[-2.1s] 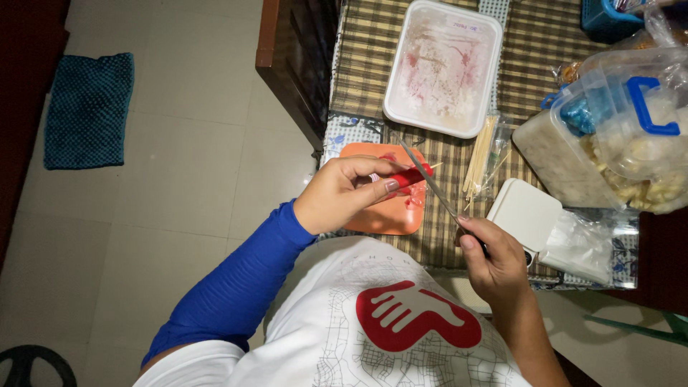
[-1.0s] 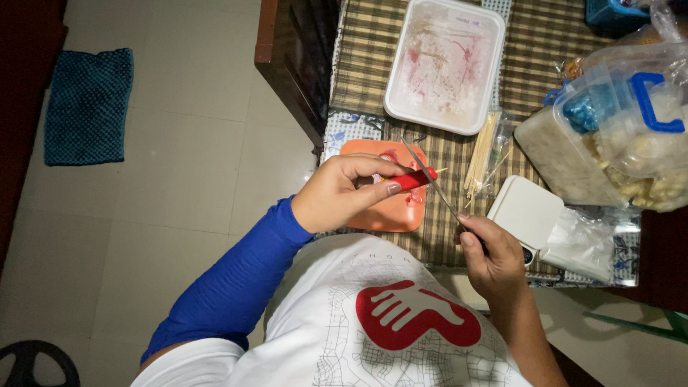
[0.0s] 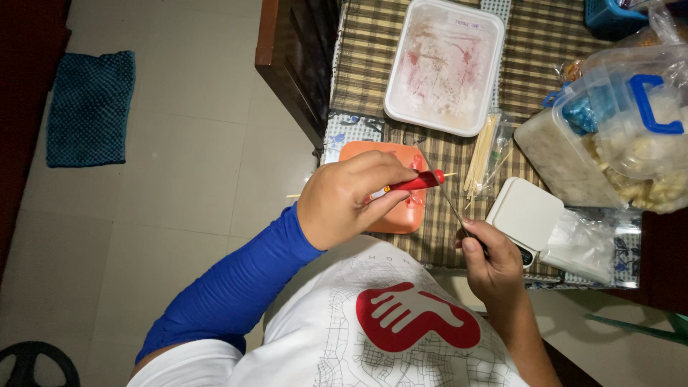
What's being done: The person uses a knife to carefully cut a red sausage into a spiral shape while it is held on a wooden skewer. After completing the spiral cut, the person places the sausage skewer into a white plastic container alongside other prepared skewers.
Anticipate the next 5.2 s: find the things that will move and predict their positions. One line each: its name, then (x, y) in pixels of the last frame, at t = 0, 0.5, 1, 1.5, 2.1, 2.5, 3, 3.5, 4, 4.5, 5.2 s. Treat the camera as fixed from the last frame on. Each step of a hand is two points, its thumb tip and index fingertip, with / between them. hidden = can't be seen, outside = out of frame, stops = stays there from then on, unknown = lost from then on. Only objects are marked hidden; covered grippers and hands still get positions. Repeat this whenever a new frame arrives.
red sausage on a wooden skewer: (415, 182) (420, 181) (417, 178) (413, 181) (419, 180) (413, 176) (417, 182) (418, 179) (406, 165) (394, 163) (394, 161)
long kitchen knife with black handle: (450, 201) (452, 203) (454, 202) (453, 204) (452, 205) (449, 204) (451, 206) (453, 207) (446, 206) (436, 200) (438, 198)
left hand: (403, 195)/(413, 175) (399, 195)/(408, 179) (406, 188)/(403, 169) (406, 194)/(408, 167) (404, 194)/(407, 174) (404, 186)/(402, 165) (410, 194)/(406, 177) (410, 192)/(409, 168) (401, 178)/(399, 154) (391, 171)/(387, 156) (387, 171)/(385, 158)
right hand: (465, 241)/(468, 224) (469, 241)/(470, 225) (468, 240)/(471, 225) (464, 242)/(468, 226) (463, 240)/(466, 225) (460, 239)/(464, 224) (461, 241)/(464, 224) (462, 244)/(465, 226) (455, 235)/(455, 220) (446, 232)/(445, 215) (449, 232)/(449, 217)

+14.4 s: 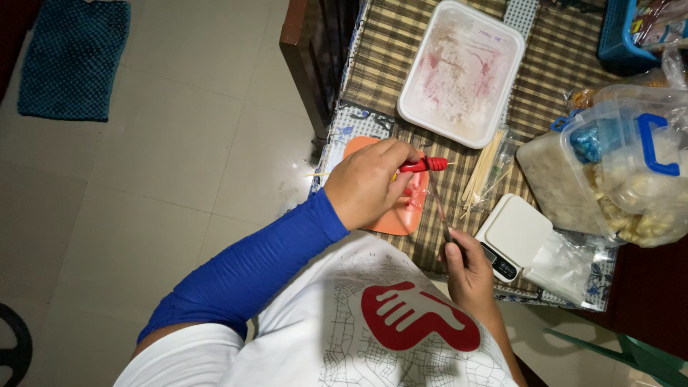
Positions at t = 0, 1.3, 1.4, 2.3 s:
red sausage on a wooden skewer: (417, 166) (428, 154) (420, 150) (436, 183)
long kitchen knife with black handle: (442, 211) (439, 210) (438, 210) (527, 125)
left hand: (409, 173)/(412, 160) (403, 179)/(409, 158) (398, 169)/(407, 149) (425, 192)/(430, 176)
right hand: (450, 249)/(447, 233) (447, 252)/(445, 235) (446, 251)/(445, 234) (475, 171)/(472, 175)

